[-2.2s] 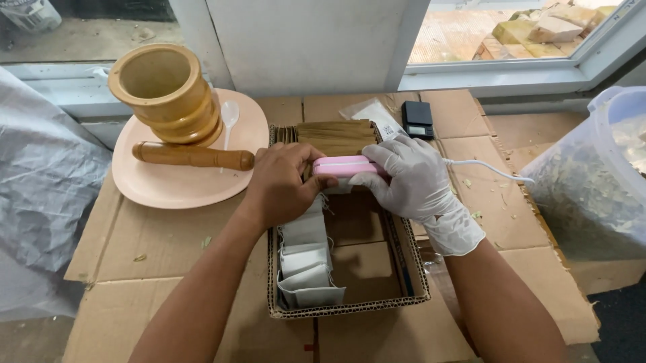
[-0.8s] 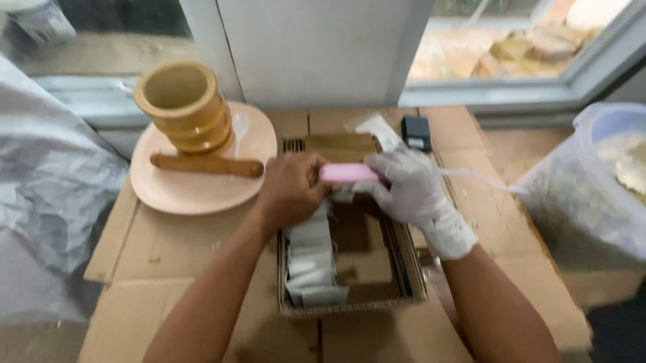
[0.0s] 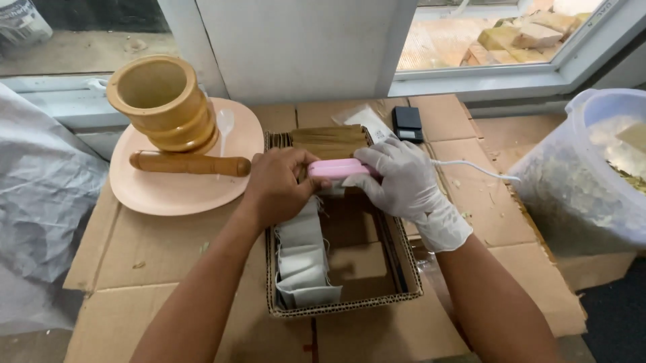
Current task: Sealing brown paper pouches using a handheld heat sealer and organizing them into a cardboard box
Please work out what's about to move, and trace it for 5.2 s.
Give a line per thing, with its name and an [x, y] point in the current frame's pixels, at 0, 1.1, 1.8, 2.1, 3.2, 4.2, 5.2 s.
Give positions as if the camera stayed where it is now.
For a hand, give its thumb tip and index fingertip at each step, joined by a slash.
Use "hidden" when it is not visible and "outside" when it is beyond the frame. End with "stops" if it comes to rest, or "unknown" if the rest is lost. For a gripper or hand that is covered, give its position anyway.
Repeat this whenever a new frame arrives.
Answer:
pink handheld heat sealer: [363, 168] [365, 169] [366, 170] [366, 171] [373, 161] [375, 153] [369, 160]
left hand: [332, 178]/[320, 165] [332, 182]/[319, 168] [332, 184]/[320, 170] [334, 185]/[321, 170] [329, 187]/[319, 154] [328, 177]/[318, 183] [323, 177]/[307, 154]
right hand: [345, 177]/[356, 155] [347, 178]/[357, 158] [348, 178]/[359, 159] [349, 179]/[360, 160] [352, 176]/[369, 149] [354, 165]/[376, 142] [352, 174]/[367, 143]

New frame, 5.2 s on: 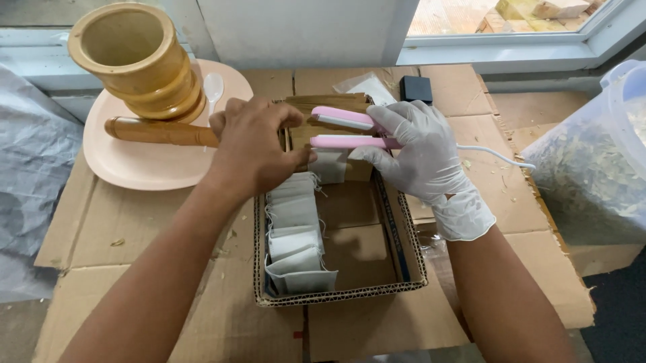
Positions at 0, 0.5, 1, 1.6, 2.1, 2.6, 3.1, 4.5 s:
pink handheld heat sealer: [371, 133] [404, 139] [490, 161] [489, 176] [495, 188] stops
brown paper pouch: hidden [428, 199] [428, 199] [428, 199] [426, 193] [448, 132] [336, 141] [313, 130]
left hand: [319, 151]/[301, 125] [342, 155]/[352, 107] [468, 167]/[480, 129] [442, 175]/[441, 158] [424, 175]/[421, 148] [411, 104]/[412, 99] [294, 127]/[292, 114] [331, 165]/[302, 95]
right hand: [352, 149]/[370, 113] [385, 168]/[395, 107] [470, 175]/[490, 140] [464, 175]/[491, 148] [430, 172]/[435, 160] [442, 149]/[442, 128] [363, 131]/[361, 106] [335, 136]/[347, 106]

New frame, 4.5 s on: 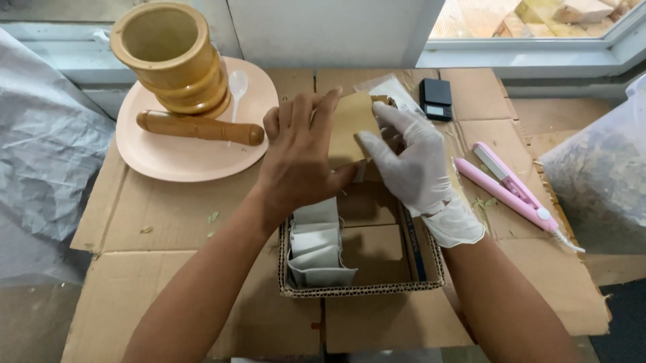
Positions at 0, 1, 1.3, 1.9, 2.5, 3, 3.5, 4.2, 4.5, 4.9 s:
left hand: [356, 163]/[333, 94] [367, 157]/[330, 89] [345, 161]/[343, 94] [346, 139]/[384, 129] [337, 153]/[363, 122] [345, 150]/[358, 103] [339, 152]/[363, 104] [357, 146]/[356, 102] [344, 148]/[348, 96] [334, 132]/[346, 92]
right hand: [361, 135]/[374, 106] [362, 138]/[373, 112] [361, 137]/[370, 134] [371, 132]/[366, 132] [370, 137]/[374, 119] [364, 141]/[367, 120] [366, 143]/[367, 129] [361, 143]/[355, 131] [376, 131]/[373, 137] [380, 129]/[377, 140]

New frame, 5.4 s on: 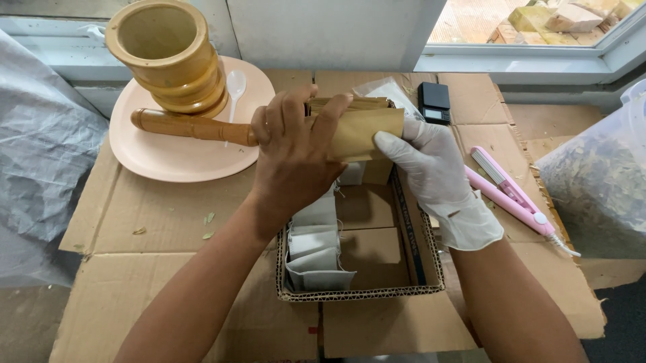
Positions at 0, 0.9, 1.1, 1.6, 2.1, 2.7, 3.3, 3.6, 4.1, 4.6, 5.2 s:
brown paper pouch: [358, 134] [356, 137] [359, 134] [363, 133] [357, 132] [356, 132] [346, 129] [350, 121] [349, 123] [349, 130] [341, 117]
left hand: [357, 145]/[340, 97] [364, 159]/[328, 113] [366, 160]/[336, 105] [363, 152]/[354, 93] [372, 169]/[351, 90] [369, 153]/[350, 94] [366, 161]/[340, 96] [371, 165]/[328, 84] [364, 163]/[332, 95] [368, 160]/[340, 96] [353, 142]/[321, 79]
right hand: [378, 136]/[363, 126] [357, 153]/[344, 127] [365, 146]/[354, 139] [360, 148]/[346, 146] [376, 136]/[376, 151] [374, 139]/[364, 140] [368, 139]/[358, 135] [381, 127]/[381, 143] [374, 133]/[366, 113] [369, 140]/[368, 155] [369, 141]/[366, 115]

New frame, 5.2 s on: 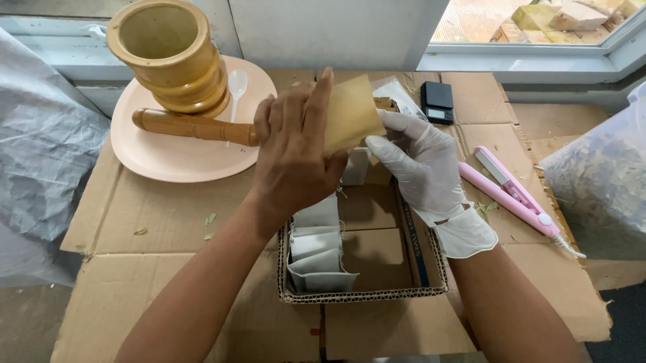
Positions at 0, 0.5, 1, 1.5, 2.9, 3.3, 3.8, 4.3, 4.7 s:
white tea bag: [354, 168] [354, 168] [354, 168] [354, 168] [355, 166] [364, 147] [376, 105] [399, 96] [405, 94]
left hand: [355, 142]/[323, 78] [364, 153]/[327, 87] [362, 154]/[332, 99] [366, 150]/[327, 93] [358, 145]/[316, 84] [359, 146]/[318, 81] [357, 139]/[317, 81] [343, 154]/[320, 80] [350, 156]/[321, 85]
right hand: [372, 141]/[369, 115] [373, 143]/[371, 125] [365, 156]/[373, 117] [367, 147]/[385, 130] [366, 146]/[375, 125] [380, 137]/[384, 134] [400, 103]/[400, 90] [397, 108]/[418, 92] [426, 104]/[439, 88]

